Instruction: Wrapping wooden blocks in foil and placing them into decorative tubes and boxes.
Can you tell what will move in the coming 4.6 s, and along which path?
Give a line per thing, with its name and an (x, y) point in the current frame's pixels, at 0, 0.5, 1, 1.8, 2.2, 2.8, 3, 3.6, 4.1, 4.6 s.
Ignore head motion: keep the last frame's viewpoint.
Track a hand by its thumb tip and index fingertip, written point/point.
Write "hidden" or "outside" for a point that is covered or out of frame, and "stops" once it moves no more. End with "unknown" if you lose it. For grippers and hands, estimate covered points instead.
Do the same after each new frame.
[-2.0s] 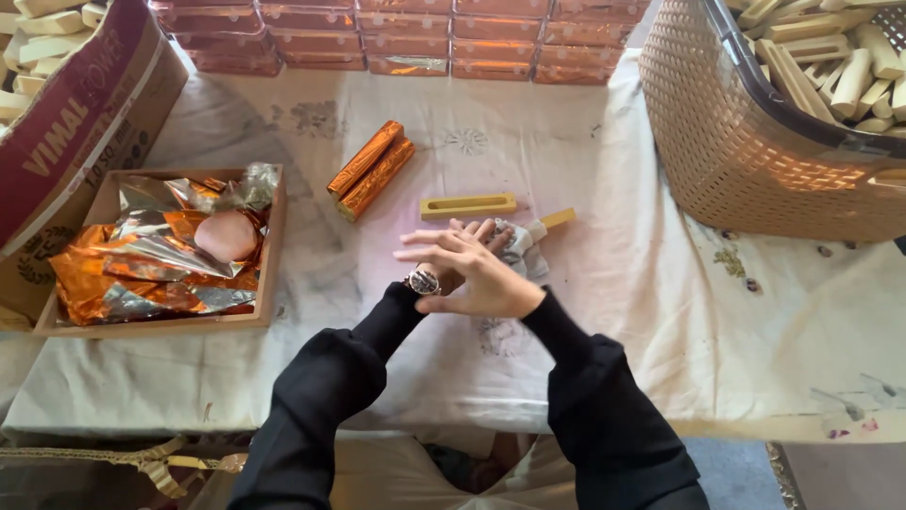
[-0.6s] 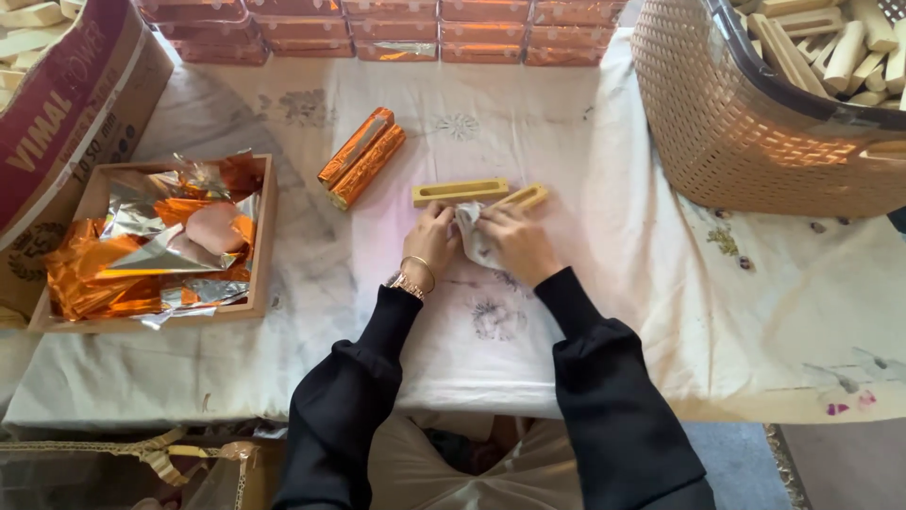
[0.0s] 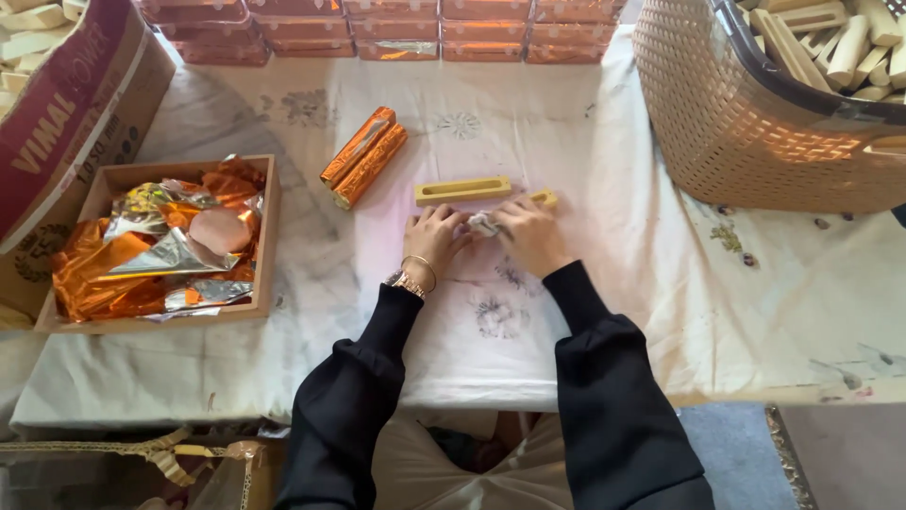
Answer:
small white wiping cloth: (486, 225) (482, 225) (477, 225) (522, 212) (501, 216) (525, 216) (504, 222) (530, 201) stops
right hand: (496, 228)/(493, 217) (501, 233)/(489, 220) (495, 235)/(483, 223) (536, 213)/(529, 210) (507, 220)/(512, 213) (530, 218)/(522, 211) (512, 228)/(499, 212) (531, 209)/(524, 206) (523, 211)/(520, 200) (538, 211)/(529, 205)

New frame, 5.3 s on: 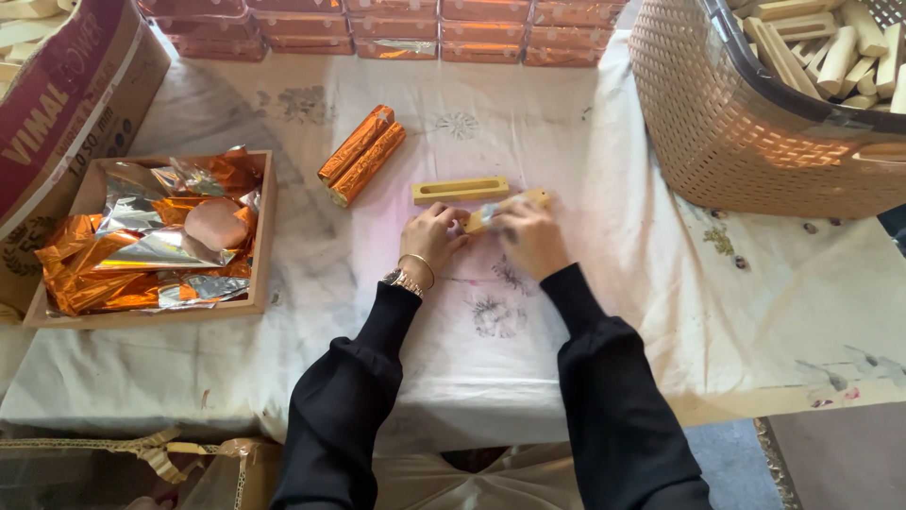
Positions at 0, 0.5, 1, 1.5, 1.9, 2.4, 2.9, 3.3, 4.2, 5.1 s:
small white wiping cloth: (491, 217) (511, 204) (521, 199) (537, 199) (499, 206) (509, 206) (495, 214) (511, 212) (524, 207) (495, 219)
left hand: (466, 238)/(465, 220) (467, 236)/(466, 220) (468, 237)/(467, 221) (467, 234)/(468, 216) (475, 229)/(471, 217) (471, 232)/(463, 210) (472, 235)/(459, 216) (464, 236)/(461, 218) (463, 235)/(463, 211) (461, 237)/(458, 192)
right hand: (503, 231)/(494, 224) (519, 217)/(513, 212) (533, 215)/(523, 209) (545, 208)/(538, 201) (508, 221)/(495, 209) (508, 215)/(502, 207) (496, 229)/(485, 217) (512, 224)/(499, 212) (527, 211)/(517, 204) (496, 231)/(489, 216)

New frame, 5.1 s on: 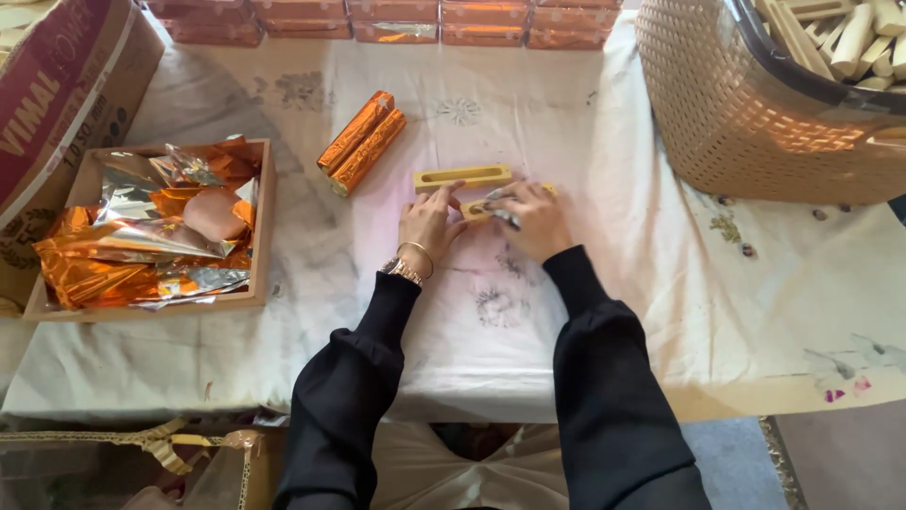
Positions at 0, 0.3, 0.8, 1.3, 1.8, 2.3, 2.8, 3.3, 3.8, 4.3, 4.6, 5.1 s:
grooved wooden block: (507, 203) (501, 205) (551, 168) stops
grooved wooden block: (462, 177) (462, 177) (463, 177) (469, 185) (499, 194) (497, 197) (498, 205) (499, 205) stops
small white wiping cloth: (498, 208) (522, 199) (573, 178) (552, 186) (563, 177) (523, 188) (513, 196) (503, 196) (509, 193) (501, 198) (500, 201) (497, 206)
left hand: (464, 227)/(461, 181) (463, 225)/(461, 182) (453, 199)/(439, 182) (440, 206)/(433, 197) (463, 221)/(471, 199) (467, 222)/(468, 198) (463, 226)/(466, 189) (465, 228)/(462, 175) stops
right hand: (500, 221)/(492, 206) (521, 213)/(520, 199) (572, 192)/(564, 170) (561, 196)/(550, 184) (565, 186)/(564, 170) (527, 203)/(521, 187) (520, 205)/(510, 195) (512, 209)/(495, 198) (518, 205)/(501, 187) (510, 209)/(497, 199) (504, 214)/(491, 204) (503, 216)/(491, 208)

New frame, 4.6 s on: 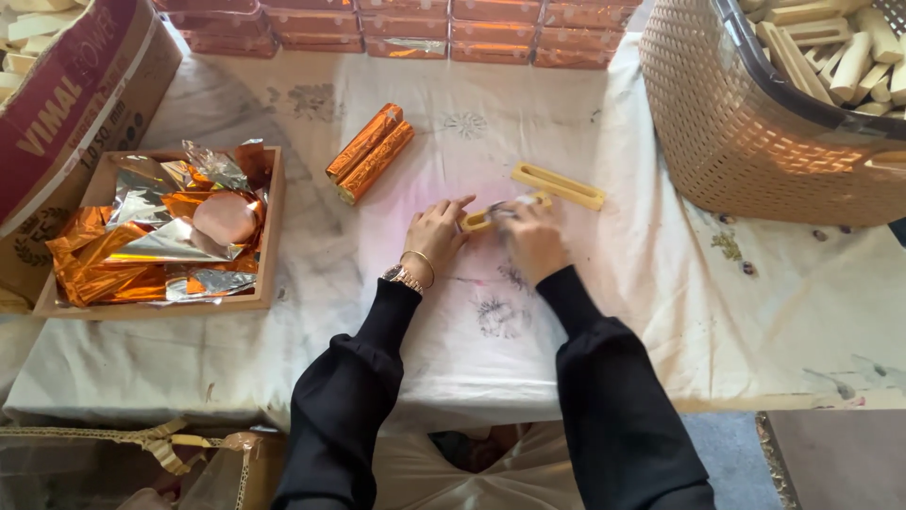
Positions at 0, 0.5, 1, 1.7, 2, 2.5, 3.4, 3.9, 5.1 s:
small white wiping cloth: (503, 213) (499, 217) (513, 212) (484, 221) (521, 215) (525, 212) (476, 220) (531, 204) (521, 201)
left hand: (467, 236)/(471, 196) (467, 236)/(469, 190) (468, 238)/(470, 195) (467, 234)/(468, 194) (468, 239)/(470, 192) (468, 240)/(470, 193) (464, 240)/(470, 200) (475, 233)/(472, 216) (461, 234)/(460, 214)
right hand: (506, 225)/(494, 215) (505, 227)/(494, 219) (520, 222)/(509, 217) (501, 225)/(486, 213) (528, 218)/(518, 209) (528, 214)/(520, 202) (495, 228)/(482, 216) (540, 206)/(529, 196) (529, 214)/(515, 203)

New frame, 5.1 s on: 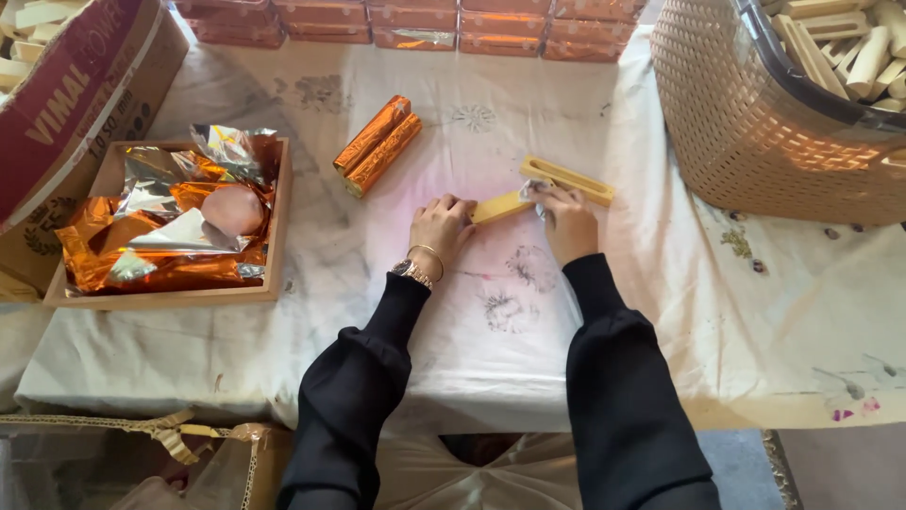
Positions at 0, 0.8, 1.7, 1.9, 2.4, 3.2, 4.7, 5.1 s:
grooved wooden block: (508, 205) (515, 201) (511, 207) (519, 219) (518, 225) (525, 221) (515, 217) (513, 218)
small white wiping cloth: (535, 194) (482, 219) (542, 201) (544, 191) (535, 204) (491, 224) (535, 213) (511, 214)
right hand: (543, 208)/(528, 197) (503, 231)/(485, 219) (555, 205)/(541, 184) (556, 194)/(545, 171) (537, 206)/(534, 189) (498, 230)/(494, 219) (539, 213)/(536, 213) (520, 217)/(511, 213)

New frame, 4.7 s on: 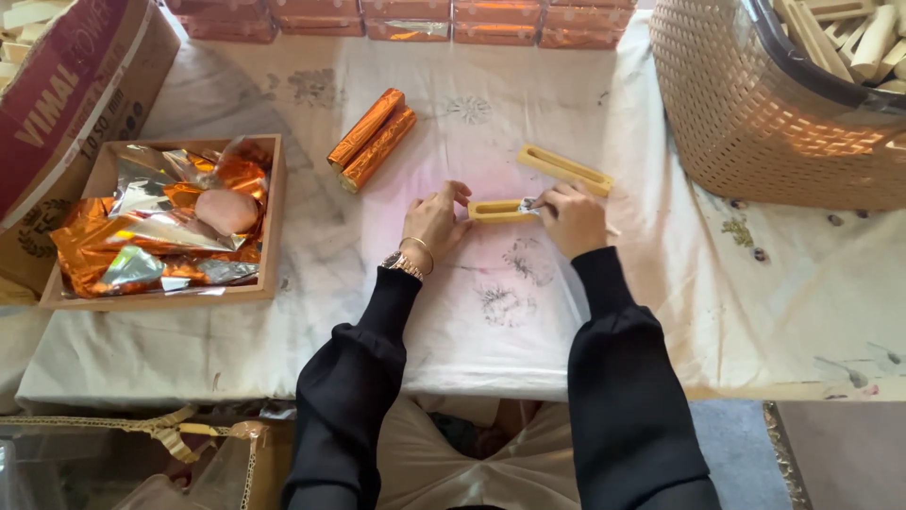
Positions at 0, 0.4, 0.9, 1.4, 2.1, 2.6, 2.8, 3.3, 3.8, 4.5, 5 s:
grooved wooden block: (565, 170) (565, 170) (565, 170) (565, 170) (566, 134) (504, 197) (518, 189) (513, 194) (517, 196) (509, 195) (508, 191)
small white wiping cloth: (534, 207) (510, 207) (494, 205) (649, 179) (637, 188) stops
left hand: (469, 223)/(464, 195) (468, 224)/(464, 198) (471, 216)/(466, 202) (462, 211)/(464, 202) (466, 216)/(459, 166) (468, 210)/(468, 171) (478, 204)/(470, 181) (467, 206)/(466, 179) (467, 212)/(469, 186) (458, 209)/(452, 170) (456, 204)/(451, 179)
right hand: (538, 206)/(535, 207) (519, 211)/(509, 206) (501, 221)/(489, 209) (610, 185)/(620, 150) (571, 169)/(591, 147) (527, 210)/(527, 184) (547, 187)/(550, 170) (541, 194)/(547, 179) (547, 216)/(549, 183) (546, 211)/(548, 180) (546, 209)/(547, 181)

